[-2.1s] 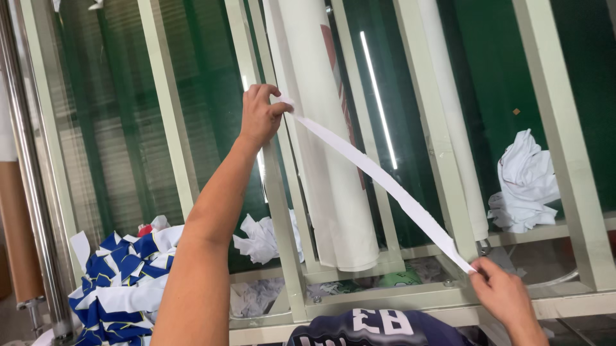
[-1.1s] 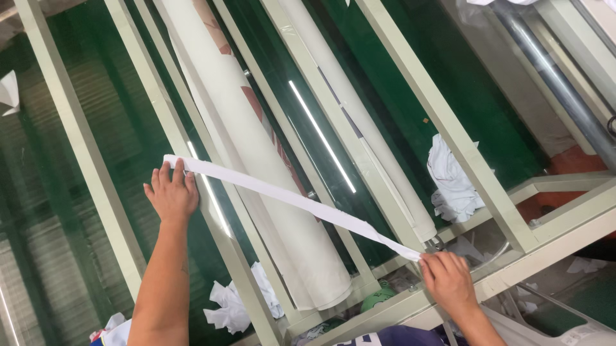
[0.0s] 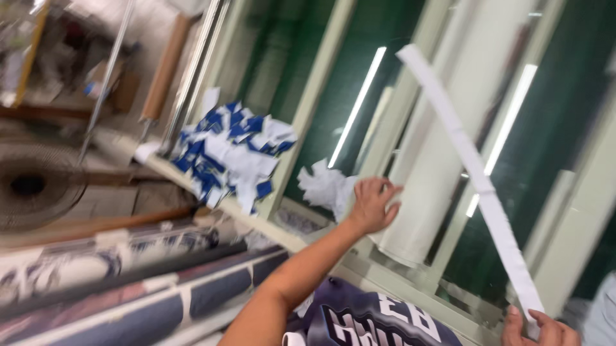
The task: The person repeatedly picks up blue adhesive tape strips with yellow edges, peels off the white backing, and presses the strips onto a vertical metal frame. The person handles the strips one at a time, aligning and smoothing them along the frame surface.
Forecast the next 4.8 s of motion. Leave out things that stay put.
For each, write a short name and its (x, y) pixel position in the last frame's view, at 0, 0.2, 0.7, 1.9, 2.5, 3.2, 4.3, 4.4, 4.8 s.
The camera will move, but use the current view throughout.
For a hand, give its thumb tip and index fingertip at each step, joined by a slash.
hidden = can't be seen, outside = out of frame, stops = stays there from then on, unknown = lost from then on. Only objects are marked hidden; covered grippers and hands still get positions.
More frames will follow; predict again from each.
long white fabric strip: (478, 178) (493, 171) stops
blue strip with yellow edges: hidden hidden (257, 175) (415, 268) (388, 215) (438, 257) (492, 297) (492, 298) (466, 288)
left hand: (395, 207)/(398, 191) (334, 209)/(332, 200) (285, 178)/(282, 179) (349, 211)/(344, 204) (343, 203)/(347, 202) (367, 211)/(367, 209) (432, 230)/(434, 227) (433, 229)/(434, 225) (369, 220)/(365, 214)
right hand: (515, 313)/(530, 324) (466, 286)/(478, 288) (458, 271)/(468, 278) (505, 345)/(501, 337) (427, 303)/(428, 294) (512, 328)/(519, 315) outside outside outside

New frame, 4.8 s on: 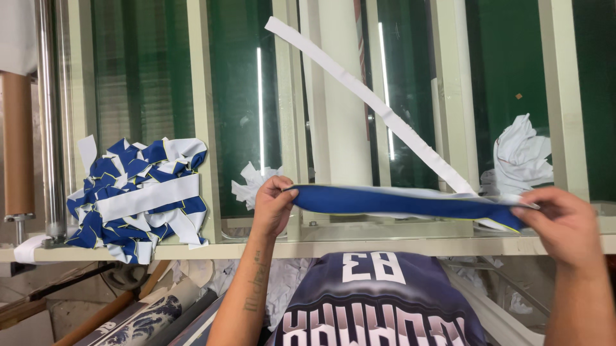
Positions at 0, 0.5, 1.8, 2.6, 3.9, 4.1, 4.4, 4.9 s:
long white fabric strip: (377, 105) (377, 105) (376, 116) (374, 92) stops
blue strip with yellow edges: (399, 203) (391, 187) (399, 191) (404, 179) (332, 201) (340, 198) stops
left hand: (297, 192)/(291, 189) (306, 190)/(297, 179) (311, 39)/(288, 19) (360, 124)/(364, 106) (274, 209)/(266, 198) (272, 208)/(265, 199) (268, 199)/(263, 200) (276, 209)/(274, 209)
right hand: (515, 212)/(517, 203) (471, 203)/(470, 185) (437, 226)/(442, 218) (441, 217)/(453, 203) (396, 196)/(406, 177) (406, 193)/(414, 177) (404, 194)/(412, 184) (403, 195)/(409, 192)

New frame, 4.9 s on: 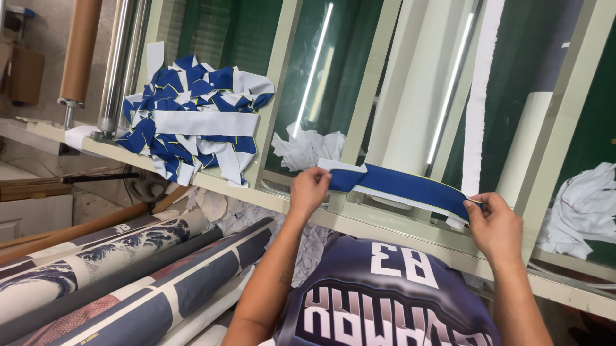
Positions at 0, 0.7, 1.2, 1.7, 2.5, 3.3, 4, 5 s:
blue strip with yellow edges: (399, 185) (403, 188) (434, 184) (420, 184) (476, 187) (469, 150) (473, 91) (513, 55)
left hand: (331, 172)/(327, 172) (323, 165)/(317, 165) (341, 166)/(336, 155) (350, 165)/(341, 155) (360, 169)/(359, 164) (360, 115)/(356, 112) (390, 71)/(385, 67) (333, 68)/(321, 60)
right hand: (468, 201)/(474, 200) (481, 205)/(495, 190) (534, 201)/(545, 187) (504, 195)/(520, 187) (596, 224)/(602, 222) (612, 172)/outside (567, 91)/(578, 83) outside

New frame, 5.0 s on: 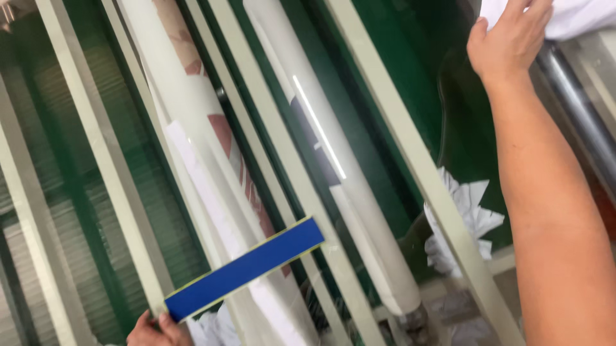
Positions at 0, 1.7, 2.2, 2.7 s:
blue strip with yellow edges: (245, 268) (273, 263) stops
right hand: (488, 32)/outside (574, 115)/outside (591, 117)/outside outside

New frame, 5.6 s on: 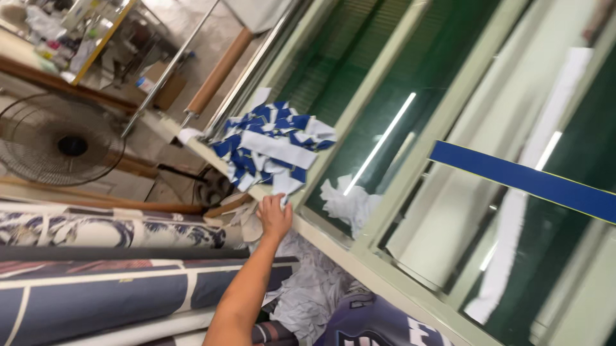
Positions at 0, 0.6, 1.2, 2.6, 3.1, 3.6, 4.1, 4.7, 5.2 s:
blue strip with yellow edges: (278, 150) (285, 162) (370, 269) outside outside (550, 342) (538, 283) (450, 242) (451, 243)
left hand: (290, 203)/(283, 192) (286, 164)/(287, 157) (348, 263)/(353, 250) (408, 293)/(424, 284) (381, 278)/(385, 270) (356, 242)/(357, 244) (365, 234)/(366, 223) (389, 245)/(387, 231) (390, 244)/(387, 236)

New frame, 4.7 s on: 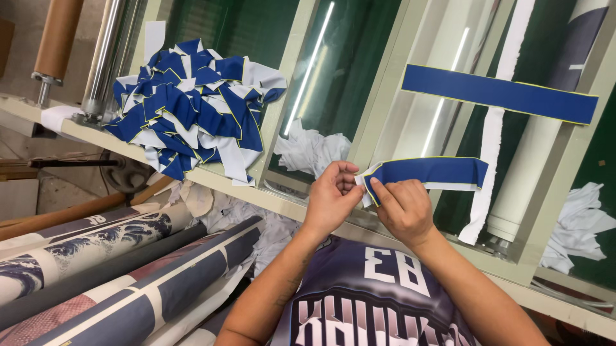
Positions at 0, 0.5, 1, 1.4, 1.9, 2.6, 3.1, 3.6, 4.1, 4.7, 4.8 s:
blue strip with yellow edges: (425, 171) (427, 171) (407, 201) (397, 158) (375, 90) (454, 123) (474, 110) (481, 104) (485, 101) stops
left hand: (362, 186)/(357, 171) (364, 185)/(358, 177) (379, 211)/(397, 203) unknown
right hand: (379, 197)/(372, 179) (373, 199)/(370, 181) (389, 211)/(381, 194) (381, 217)/(365, 184) (436, 173)/(436, 165) (552, 138)/(553, 138) (562, 122)/(567, 124) (574, 120)/(579, 122) (575, 117)/(580, 120) stops

